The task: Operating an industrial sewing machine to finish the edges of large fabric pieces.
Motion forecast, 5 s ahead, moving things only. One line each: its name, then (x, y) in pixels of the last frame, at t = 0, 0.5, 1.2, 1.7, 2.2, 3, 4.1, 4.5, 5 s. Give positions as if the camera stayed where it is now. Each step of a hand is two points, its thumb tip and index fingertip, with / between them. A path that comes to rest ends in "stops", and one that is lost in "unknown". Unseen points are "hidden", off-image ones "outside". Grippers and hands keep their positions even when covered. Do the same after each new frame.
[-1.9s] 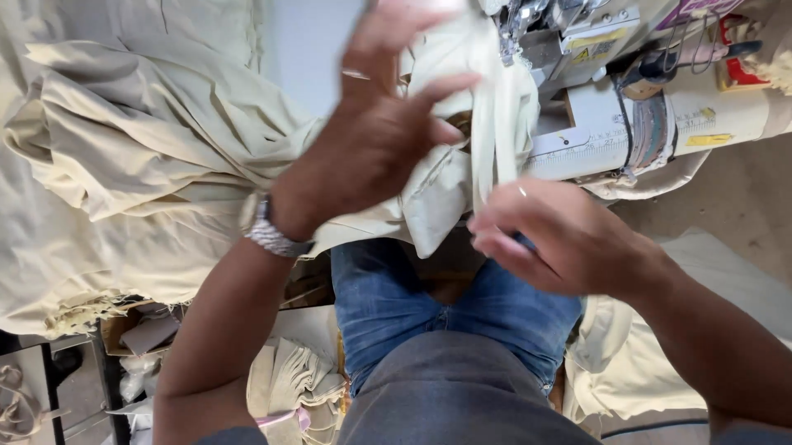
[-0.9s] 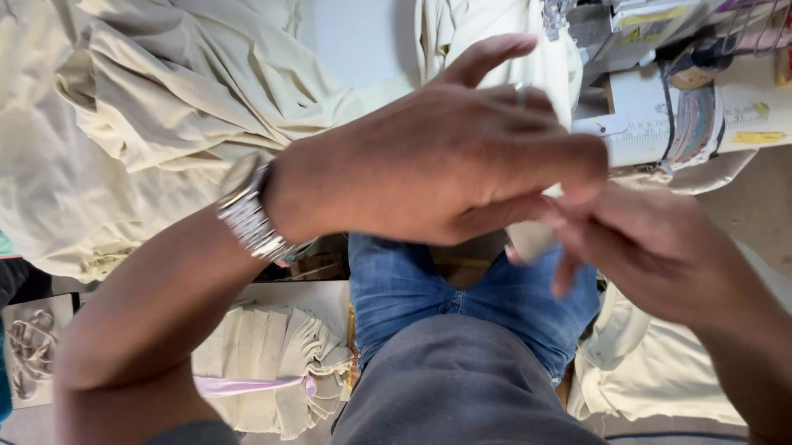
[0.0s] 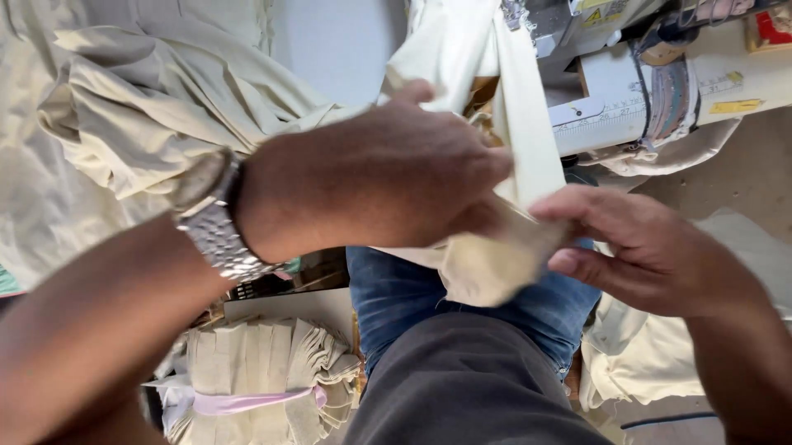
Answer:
cream T-shirt with brown print: (278, 105) (300, 76) (290, 89) (356, 146) (360, 87) (358, 101) (301, 66) (390, 112) (304, 103)
cream ribbed collar band: (530, 130) (471, 103) (441, 107) (509, 82) (503, 40) (514, 69) (527, 89) (469, 56) (489, 99)
left hand: (498, 236)/(458, 208) (424, 228)/(397, 250) (388, 214)/(357, 221) (358, 66)/(327, 80) outside (519, 145)/(518, 143) (468, 182)/(522, 198) (285, 172)/(361, 127) (439, 273)/(447, 282)
right hand: (553, 253)/(535, 222) (422, 199)/(418, 189) (468, 100)/(468, 85) (514, 135)/(509, 133) (511, 82)/(506, 87) (541, 104)/(522, 72) (449, 176)/(441, 154) (447, 187)/(452, 183) (493, 119)/(494, 111)

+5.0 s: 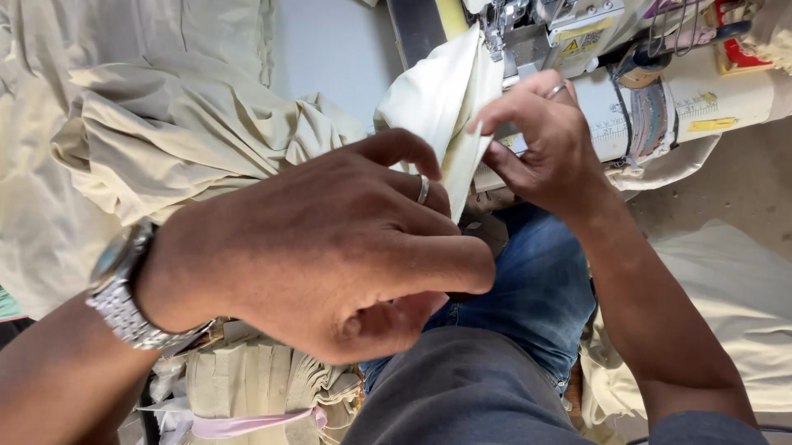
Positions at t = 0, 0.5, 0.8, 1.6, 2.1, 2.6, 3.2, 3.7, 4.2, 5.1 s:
cream T-shirt with brown print: (303, 130) (416, 150) (288, 103) (244, 148) (269, 138) (287, 121) (423, 92) (418, 103) (345, 88) (327, 151)
cream ribbed collar band: (476, 124) (502, 91) (469, 119) (458, 126) (454, 140) (492, 102) (488, 84) (480, 95) (482, 102) hidden
left hand: (432, 289)/(438, 297) (404, 127)/(364, 130) (428, 201)/(401, 206) (380, 170)/(388, 213) (417, 218)/(391, 239) (410, 221)/(427, 245) (380, 70)/(358, 72) (415, 72)/(389, 70) (487, 100)/(480, 77) (500, 206)/(458, 208)
right hand: (484, 139)/(484, 132) (497, 130)/(492, 137) (468, 170)/(474, 143) (471, 174)/(470, 171) (484, 163)/(485, 141) (492, 154)/(500, 146) (501, 107)/(494, 111) (503, 103)/(495, 109) (494, 107)/(487, 105) (560, 220)/(561, 208)

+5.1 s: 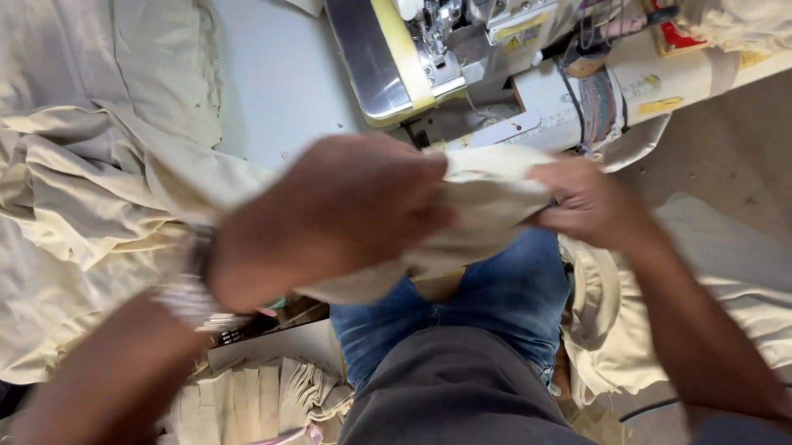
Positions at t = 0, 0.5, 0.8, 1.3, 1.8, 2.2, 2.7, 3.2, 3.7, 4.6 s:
cream T-shirt with brown print: (260, 179) (735, 259) (683, 267) (647, 273) stops
cream T-shirt with brown print: (111, 74) (111, 74) (111, 74) (111, 74) (111, 74) (138, 271) (138, 228) (142, 115) (242, 130) (369, 93)
left hand: (448, 214)/(408, 220) (745, 120)/(773, 92) unknown

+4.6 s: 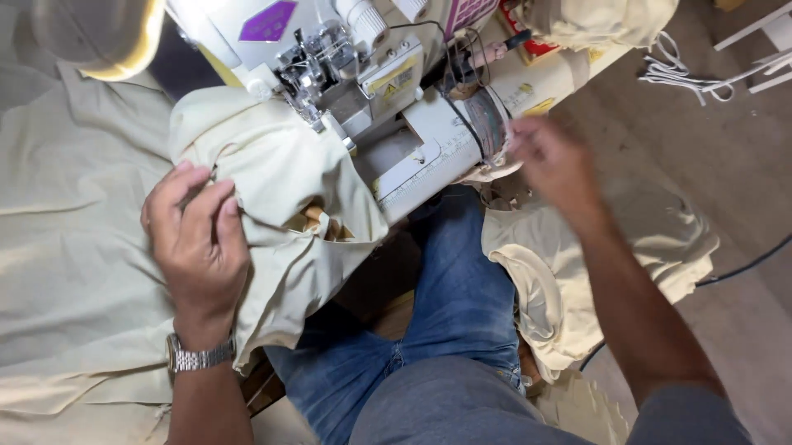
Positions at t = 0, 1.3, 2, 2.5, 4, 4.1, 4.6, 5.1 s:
cream T-shirt with brown print: (235, 185) (106, 282) (107, 314) (107, 314) (93, 260) (95, 269) (152, 244) (104, 247)
cream ribbed collar band: hidden (381, 213) (385, 281) (372, 283) (330, 195) (309, 161) (338, 160) (306, 133)
left hand: (227, 194)/(229, 180) (358, 263)/(342, 224) (364, 271)/(370, 268) (342, 281)/(340, 280) (273, 183)/(257, 195) (267, 151)/(261, 158) (270, 112)/(260, 113) (247, 101)/(224, 75)
right hand: (515, 145)/(505, 129) (389, 207)/(381, 205) (389, 261)/(374, 208) (394, 261)/(397, 238) (376, 213)/(376, 218) (364, 192)/(362, 200) (375, 185)/(390, 177) (341, 156)/(352, 147)

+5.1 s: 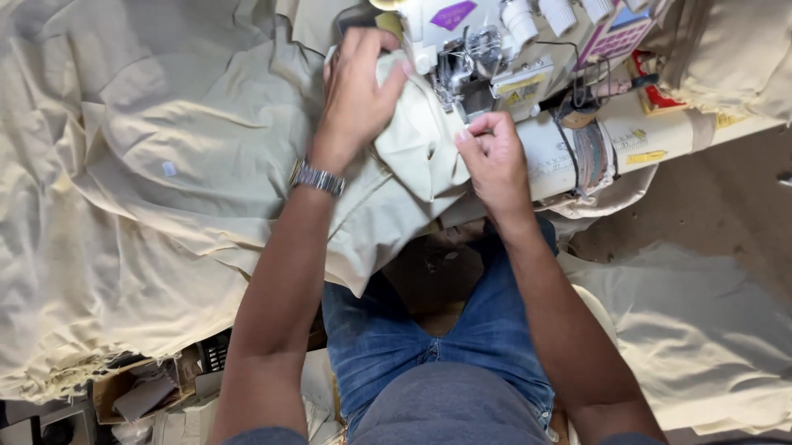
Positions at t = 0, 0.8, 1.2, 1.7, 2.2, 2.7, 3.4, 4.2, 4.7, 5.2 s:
cream T-shirt with brown print: (285, 142) (218, 161) (218, 161) (264, 159) (281, 172) (307, 123) (308, 159) (358, 174) (354, 183) (336, 148)
cream ribbed collar band: (439, 111) (446, 174) (391, 203) (498, 205) (463, 210) (438, 167) (391, 184) (448, 148) (442, 121) (454, 147)
left hand: (406, 76)/(398, 53) (412, 168)/(388, 182) (360, 232)/(331, 233) (371, 160)/(405, 160) (446, 274)/(436, 248) (424, 284)/(373, 297) (323, 274)/(322, 257) (338, 137)/(309, 149) (409, 114)/(366, 116) (452, 201)/(452, 198)
right hand: (460, 136)/(471, 132) (478, 203)/(481, 182) (440, 202)/(423, 195) (581, 312)/(556, 296) (480, 282)/(472, 284) (436, 262)/(424, 217) (387, 267)/(393, 255) (458, 185)/(453, 186) (454, 155)/(449, 154) (476, 168)/(468, 148)

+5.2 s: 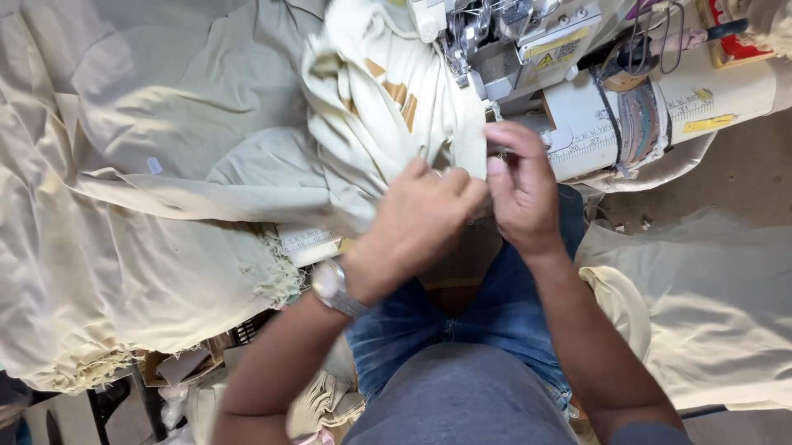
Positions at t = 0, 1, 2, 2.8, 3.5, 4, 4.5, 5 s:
cream T-shirt with brown print: (334, 136) (285, 160) (298, 200) (329, 165) (340, 194) (310, 145) (294, 138) (227, 96)
cream ribbed collar band: (470, 136) (424, 117) (389, 224) (454, 134) (461, 133) (471, 133) (456, 138) hidden
left hand: (468, 198)/(469, 195) (293, 41)/(313, 18) (320, 368)/(330, 378) (281, 75)/(245, 89) (399, 128)/(383, 120) (445, 165)/(457, 142) (441, 147)/(448, 112) (365, 3)/outside
right hand: (498, 157)/(487, 134) (501, 244)/(478, 220) (434, 214)/(434, 200) (469, 157)/(470, 160) (465, 145)/(462, 147) (470, 189)/(465, 184) (469, 149)/(461, 138) (461, 152)/(455, 132)

